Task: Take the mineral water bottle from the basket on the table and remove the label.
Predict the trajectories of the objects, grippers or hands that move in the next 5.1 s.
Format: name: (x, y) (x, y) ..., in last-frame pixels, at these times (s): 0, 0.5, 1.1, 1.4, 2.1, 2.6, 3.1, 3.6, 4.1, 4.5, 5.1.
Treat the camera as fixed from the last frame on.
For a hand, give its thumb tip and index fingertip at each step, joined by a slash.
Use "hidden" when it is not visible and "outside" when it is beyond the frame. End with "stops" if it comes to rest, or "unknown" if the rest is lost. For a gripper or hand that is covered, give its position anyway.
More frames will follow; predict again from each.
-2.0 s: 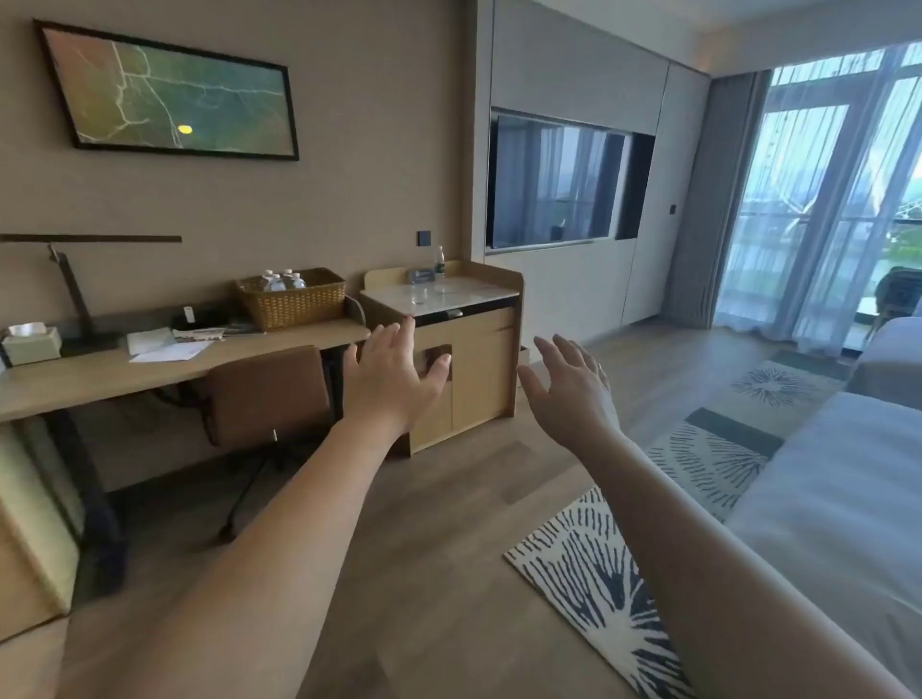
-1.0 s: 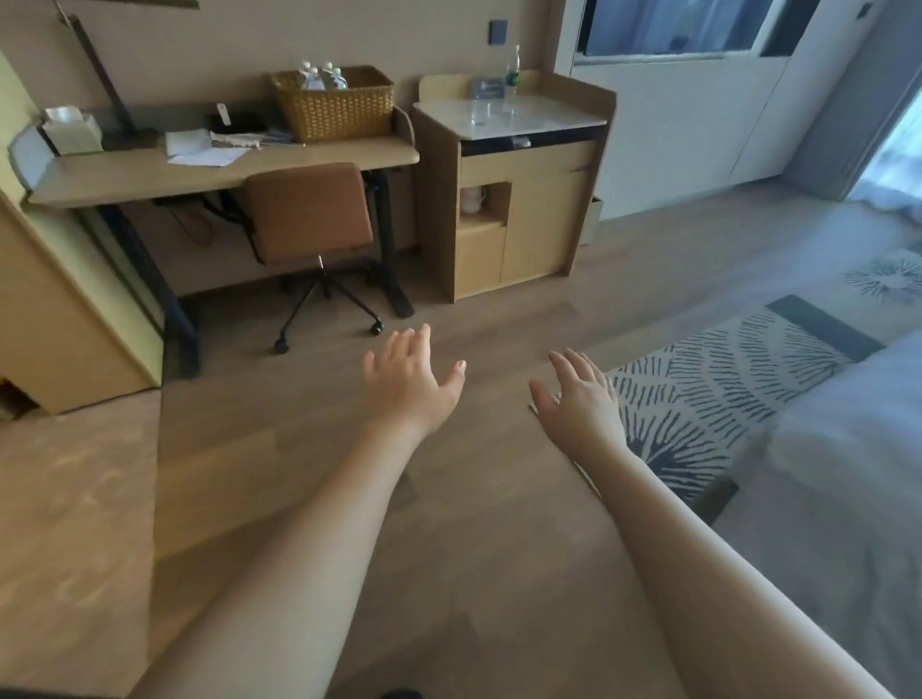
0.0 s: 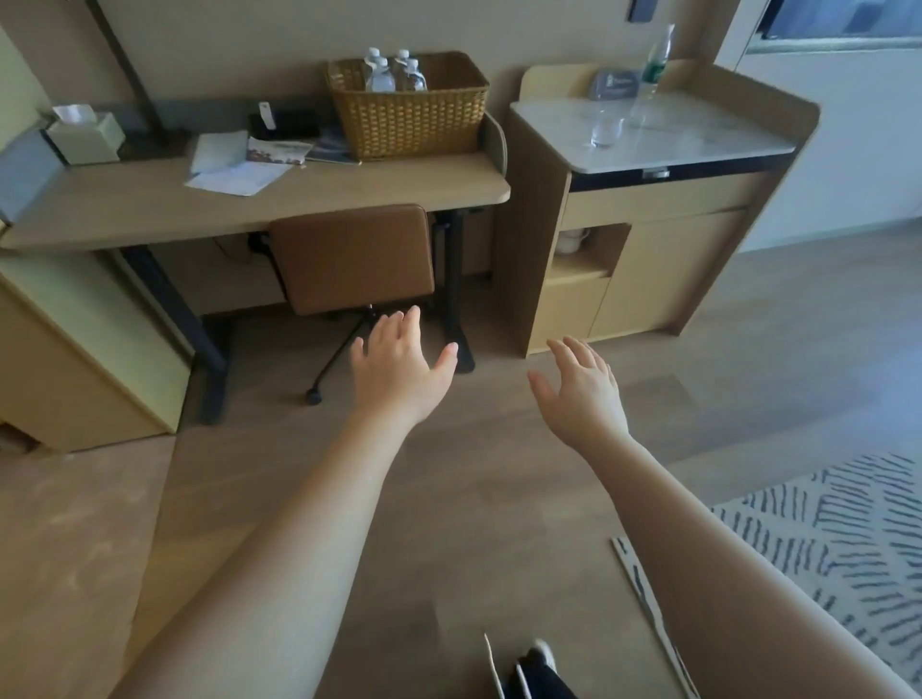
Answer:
clear water bottle with blue label: (380, 86) (380, 86) (380, 86) (380, 86) (386, 97) (387, 101) (324, 19) (263, 129) (276, 158) stops
clear water bottle with blue label: (413, 86) (413, 86) (413, 86) (413, 86) (414, 96) (414, 95) (363, 13) (299, 100) (303, 132) stops
white paper bottle neck tag: hidden hidden hidden (413, 77) (413, 77) (413, 77) outside (295, 81) (298, 122) (301, 125) (312, 130)
white paper bottle neck tag: hidden hidden hidden (383, 80) (383, 80) (383, 80) outside (250, 102) (263, 138) (265, 132) (264, 151)
left hand: (449, 342)/(412, 306) (470, 195)/(442, 179) (418, 109)/(394, 99) (391, 78)/(372, 65) (399, 89)/(380, 76) (400, 91)/(380, 79) (339, 6)/outside (279, 106)/(244, 92) (291, 131)/(258, 126) (292, 113)/(247, 107) (376, 51)/(347, 38)
right hand: (533, 367)/(553, 335) (512, 198)/(521, 181) (450, 115)/(456, 102) (426, 81)/(433, 69) (404, 93)/(414, 78) (405, 95)/(411, 80) (354, 6)/outside (286, 95)/(284, 74) (293, 133)/(290, 115) (299, 134)/(290, 109) (387, 56)/(396, 43)

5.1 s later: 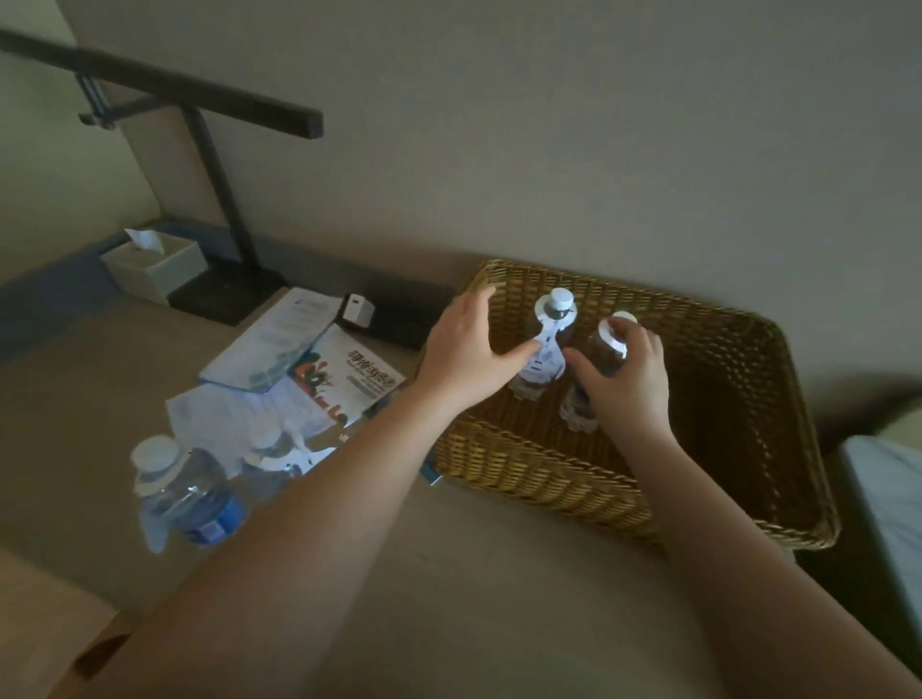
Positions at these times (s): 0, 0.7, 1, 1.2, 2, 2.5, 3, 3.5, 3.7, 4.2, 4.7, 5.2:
clear water bottle with blue label: (543, 346) (550, 337) (542, 349) (526, 333) (371, 471) (372, 503) (362, 497) stops
clear water bottle with blue label: (595, 375) (602, 369) (605, 369) (606, 345) (437, 478) (442, 519) (441, 521) (449, 521) (478, 542) (503, 581) (496, 597) (517, 604)
white paper bottle neck tag: (612, 339) (616, 343) (613, 375) (623, 350) (445, 517) (435, 552) (432, 561) (446, 568) (476, 598) (510, 648) outside outside
white paper bottle neck tag: (543, 353) (550, 326) (545, 329) (534, 342) (361, 485) (360, 498) (352, 513) (342, 528) stops
left hand: (537, 341)/(493, 283) (578, 339)/(543, 306) (570, 336)/(535, 304) (559, 321)/(519, 276) (400, 473)/(344, 410) (390, 513)/(344, 463) (426, 515)/(395, 450) (452, 520)/(440, 464) (492, 542)/(478, 497) (528, 577)/(506, 484) (525, 594)/(513, 512) (552, 593)/(516, 524)
right hand: (567, 350)/(609, 317) (584, 366)/(623, 334) (585, 361)/(623, 333) (587, 333)/(634, 296) (415, 456)/(465, 403) (422, 512)/(464, 467) (426, 522)/(464, 460) (470, 527)/(467, 471) (504, 542)/(494, 490) (544, 598)/(549, 578) (591, 605)/(583, 619) (650, 611)/(644, 625)

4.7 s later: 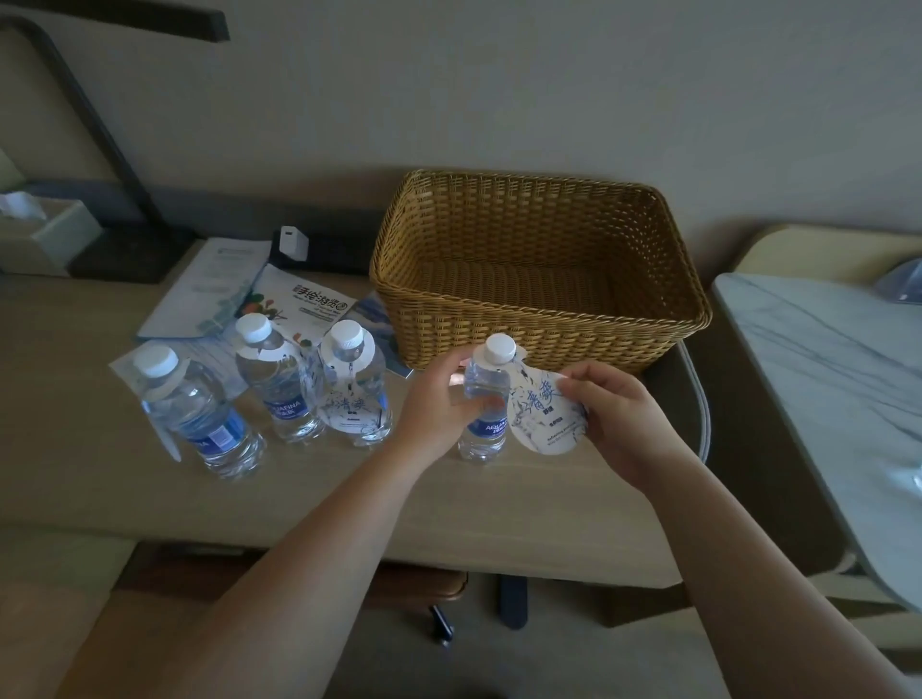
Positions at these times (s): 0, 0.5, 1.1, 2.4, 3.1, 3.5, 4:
clear water bottle with blue label: (354, 385) (354, 385) (354, 385) (361, 385) (371, 382) (370, 387) (375, 389)
white paper bottle neck tag: (540, 404) (574, 391) (637, 454) (621, 445) stops
white paper bottle neck tag: (347, 393) (347, 393) (347, 393) (356, 390) (382, 396) (389, 403) (438, 356)
left hand: (509, 397)/(486, 348) (527, 394)/(490, 357) (532, 397)/(490, 361) (367, 392)/(319, 342) (358, 389)/(318, 341) (353, 383)/(347, 333) (398, 384)/(355, 346)
right hand: (557, 382)/(554, 389) (597, 381)/(595, 386) (662, 452)/(653, 445) (369, 390)/(357, 355) (386, 384)/(396, 345) (396, 375)/(391, 376) (455, 333)/(448, 332)

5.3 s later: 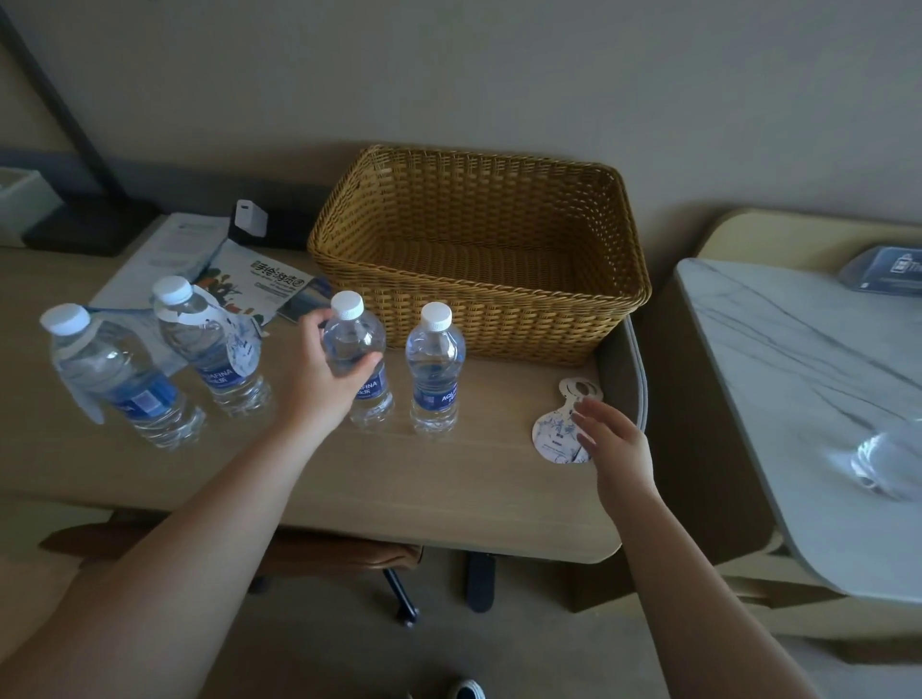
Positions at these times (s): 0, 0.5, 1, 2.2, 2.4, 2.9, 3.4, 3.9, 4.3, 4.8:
clear water bottle with blue label: (213, 350) (213, 350) (217, 343) (247, 375) (270, 375) (302, 375) stops
white paper bottle neck tag: (238, 336) (238, 336) (248, 334) (284, 345) (304, 339) (417, 310) (554, 417) (582, 423) (561, 435) (561, 435)
left hand: (381, 356)/(340, 314) (266, 389)/(233, 351) (215, 348)/(148, 295) (254, 359)/(225, 310) (275, 363)/(253, 329) (315, 369)/(282, 331) (321, 369)/(285, 332) (319, 369)/(280, 331) (320, 368)/(283, 331) (118, 373)/(57, 332)
right hand: (585, 418)/(580, 399) (411, 386)/(395, 375) (225, 332)/(223, 286) (258, 309)/(251, 311) (285, 299)/(273, 301) (421, 285)/(413, 284) (570, 395)/(568, 394) (593, 415)/(598, 406) (546, 417)/(559, 399) (296, 407)/(293, 385)

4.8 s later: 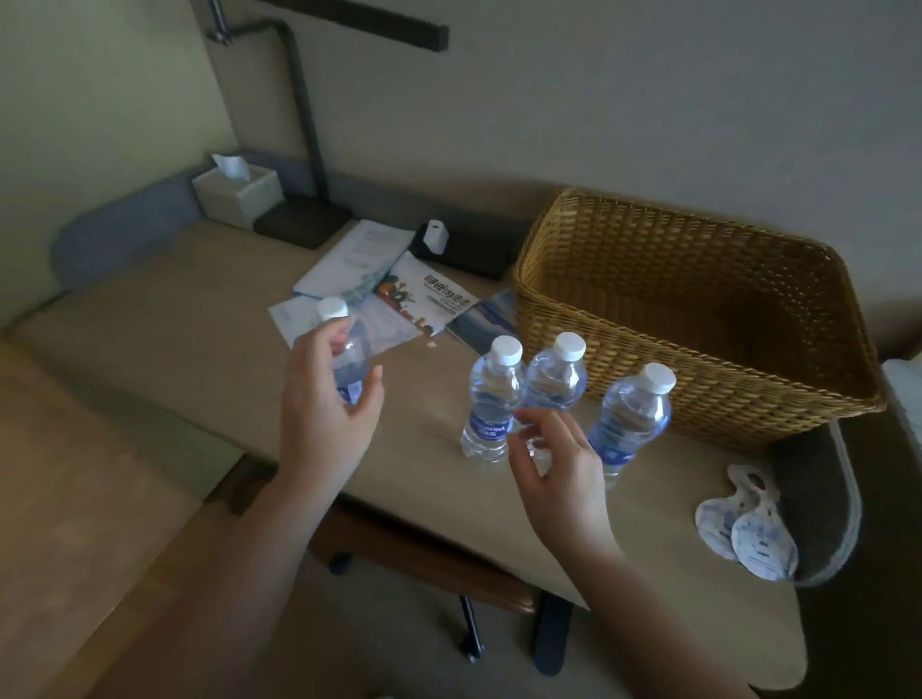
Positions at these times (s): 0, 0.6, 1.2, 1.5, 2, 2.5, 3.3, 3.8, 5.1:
clear water bottle with blue label: (343, 357) (342, 362) (348, 361) (349, 365) (343, 377) (345, 377) (420, 385) (422, 385) (410, 407)
white paper bottle neck tag: (315, 358) (316, 361) (358, 372) (358, 373) (384, 380) (382, 340) (727, 461) (729, 517) (744, 526)
left hand: (376, 370)/(347, 326) (342, 366)/(319, 320) (328, 355)/(299, 312) (338, 364)/(326, 312) (337, 355)/(312, 318) (354, 372)/(330, 327) (448, 379)/(412, 340) (451, 384)/(414, 345) (436, 420)/(407, 367)
right hand: (512, 436)/(512, 414) (346, 361)/(355, 324) (367, 335)/(368, 314) (351, 363)/(366, 326) (378, 354)/(368, 355) (377, 309)/(373, 310) (754, 452)/(748, 436) (758, 516)/(760, 499) (471, 394)/(525, 344)

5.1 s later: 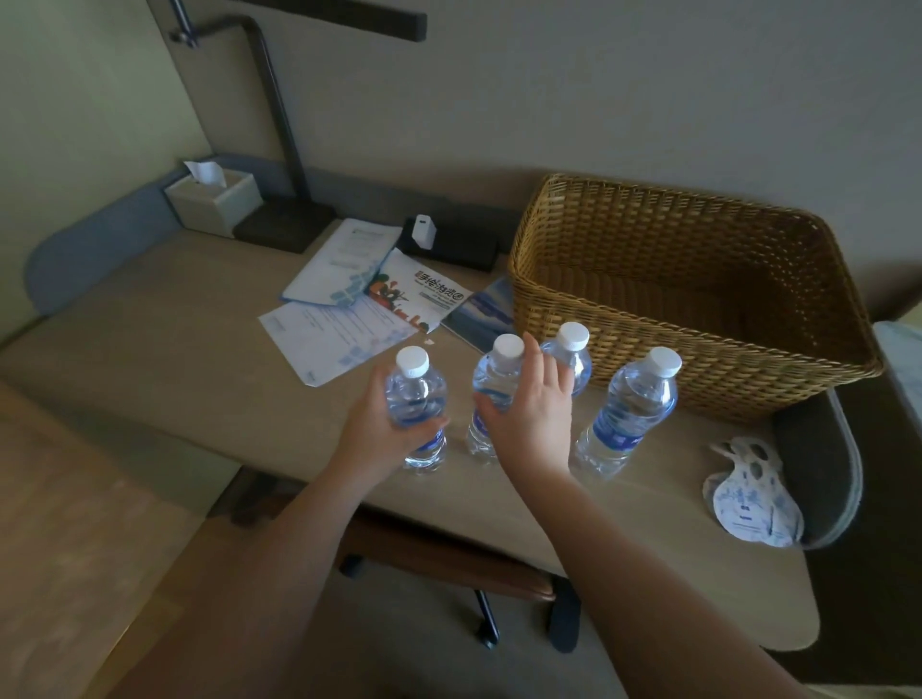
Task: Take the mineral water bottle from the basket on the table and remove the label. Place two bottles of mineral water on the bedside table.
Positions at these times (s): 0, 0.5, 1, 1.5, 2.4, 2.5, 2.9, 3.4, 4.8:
clear water bottle with blue label: (418, 409) (403, 414) (448, 428) (716, 591) hidden hidden hidden hidden hidden
clear water bottle with blue label: (496, 396) (475, 434) (528, 461) (824, 697) hidden hidden hidden hidden hidden
left hand: (446, 421)/(412, 370) (443, 440)/(400, 371) (477, 451)/(455, 395) (761, 654)/(752, 539) unknown
right hand: (480, 392)/(530, 337) (428, 445)/(486, 376) (490, 459)/(549, 418) (778, 656)/outside unknown

